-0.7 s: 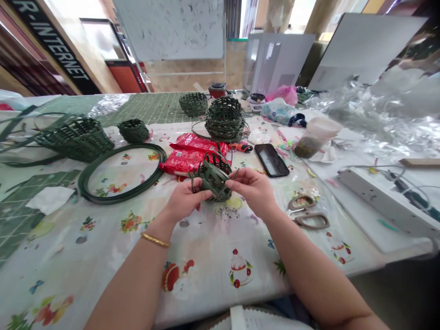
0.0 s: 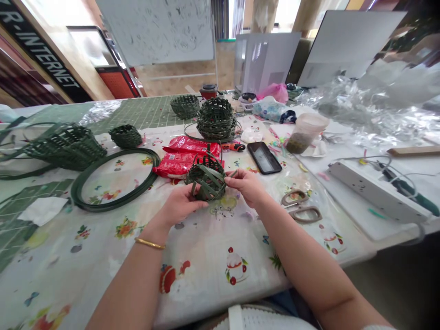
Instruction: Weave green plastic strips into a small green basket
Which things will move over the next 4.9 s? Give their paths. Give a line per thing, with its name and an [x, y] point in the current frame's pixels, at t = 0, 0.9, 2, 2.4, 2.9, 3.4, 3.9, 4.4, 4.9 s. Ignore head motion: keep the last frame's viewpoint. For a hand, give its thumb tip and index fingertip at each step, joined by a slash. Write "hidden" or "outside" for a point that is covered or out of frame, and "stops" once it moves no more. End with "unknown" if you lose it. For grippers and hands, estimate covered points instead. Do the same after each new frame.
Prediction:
unfinished green woven basket: [206, 179] [204, 178] [202, 175] [202, 178] [198, 180] [195, 182] [197, 183] [194, 182] [200, 183]
left hand: [210, 204]/[208, 196] [191, 195]/[186, 185] [199, 187]/[193, 172] [198, 188]/[201, 180] [199, 188]/[203, 184] [194, 187]/[197, 187] [192, 193]/[198, 186] [201, 202]/[204, 190] [193, 196]/[193, 186]
right hand: [225, 179]/[232, 180] [222, 177]/[229, 183] [226, 171]/[230, 178] [215, 180]/[217, 182] [204, 194]/[208, 182] [204, 196]/[205, 193] [211, 191]/[215, 193] [209, 191]/[216, 194] [211, 194]/[217, 196]

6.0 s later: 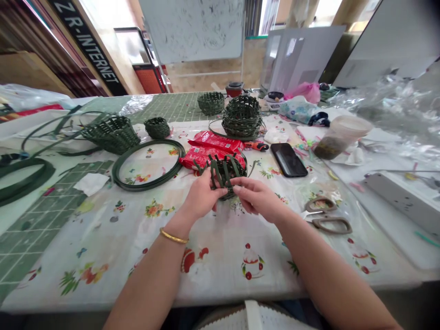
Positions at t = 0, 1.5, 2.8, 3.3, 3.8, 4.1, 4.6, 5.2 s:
left hand: [227, 190]/[222, 179] [229, 190]/[223, 181] [229, 188]/[220, 185] [229, 187]/[220, 184] [230, 189]/[224, 183] [231, 190]/[225, 184] [224, 195]/[224, 169] [204, 174]/[180, 148]
right hand: [232, 190]/[227, 185] [240, 189]/[234, 183] [248, 191]/[245, 189] [248, 191]/[244, 189] [247, 187]/[240, 187] [244, 191]/[248, 197] [240, 189]/[244, 195] [245, 181]/[248, 188]

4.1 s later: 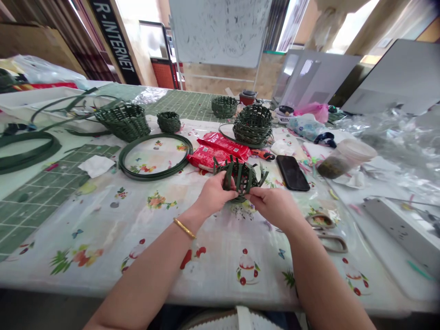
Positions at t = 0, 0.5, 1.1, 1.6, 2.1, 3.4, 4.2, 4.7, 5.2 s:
left hand: [238, 194]/[233, 186] [231, 197]/[233, 172] [216, 173]/[198, 144] [234, 183]/[220, 157] [230, 175]/[225, 163] [237, 207]/[245, 181] [233, 192]/[237, 190] [233, 196]/[237, 195] [233, 195]/[236, 195]
right hand: [249, 196]/[252, 203] [246, 194]/[249, 200] [252, 186]/[254, 194] [250, 187]/[250, 187] [246, 189]/[249, 192] [250, 185]/[252, 190] [240, 192]/[239, 193] [243, 191]/[239, 189] [246, 193]/[244, 174]

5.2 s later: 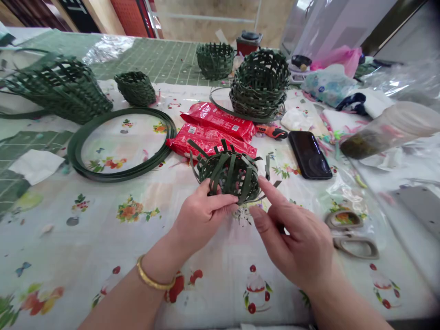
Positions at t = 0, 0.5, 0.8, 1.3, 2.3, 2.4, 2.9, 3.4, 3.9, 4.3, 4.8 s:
unfinished green woven basket: [229, 178] [233, 180] [230, 177] [231, 174] [233, 180] [233, 180] [235, 182] [229, 182] [227, 184] [226, 186] [224, 205]
gray-handled scissors: [345, 234] [345, 234] [345, 234] [337, 237] [318, 244] [319, 248] [284, 251] [265, 231] [262, 229] [264, 235] [403, 215]
left hand: [234, 204]/[238, 201] [235, 206]/[241, 200] [233, 204]/[238, 194] [230, 200]/[231, 197] [225, 199]/[230, 191] [225, 199]/[228, 187] [236, 197]/[235, 176] [244, 192]/[240, 184] [242, 192]/[242, 184] [241, 191]/[238, 190] [222, 218]/[228, 206]
right hand: [256, 212]/[253, 182] [250, 209]/[249, 215] [244, 200]/[246, 207] [314, 220]/[301, 207] [339, 253]/[326, 243] [337, 261]/[317, 247] [274, 267]/[272, 257] [255, 242]/[267, 243] [248, 236]/[266, 243] [250, 240]/[269, 251] [401, 260]/[376, 239]

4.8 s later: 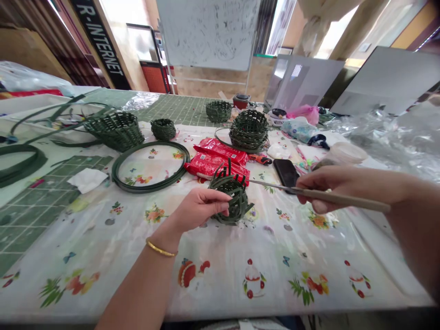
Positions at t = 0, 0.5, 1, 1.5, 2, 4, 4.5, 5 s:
unfinished green woven basket: [229, 198] [228, 200] [227, 199] [227, 199] [224, 199] [221, 194] [229, 184] [232, 187]
gray-handled scissors: [313, 194] [300, 193] [297, 192] [297, 182] [293, 209] [298, 211] stops
left hand: [228, 206]/[231, 201] [232, 207]/[237, 199] [232, 204]/[236, 199] [231, 203]/[232, 200] [206, 205]/[208, 201] [225, 211]/[219, 201] [233, 209]/[221, 192] [240, 214]/[220, 190]
right hand: [309, 211]/[309, 211] [291, 211]/[303, 205] [289, 210]/[299, 202] [285, 193]/[297, 194] [293, 210]/[295, 204] [239, 216]/[234, 213] [243, 215]/[236, 209] unknown

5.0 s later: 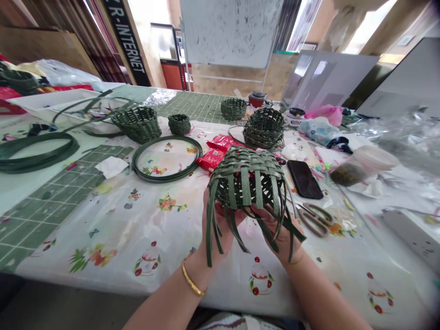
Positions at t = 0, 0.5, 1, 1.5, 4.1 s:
unfinished green woven basket: [247, 181] [255, 175] [257, 174] [262, 175] [236, 180]
left hand: [252, 208]/[233, 184] [253, 210]/[242, 194] [241, 201]/[248, 189] [239, 208]/[247, 194] [244, 192]/[235, 210]

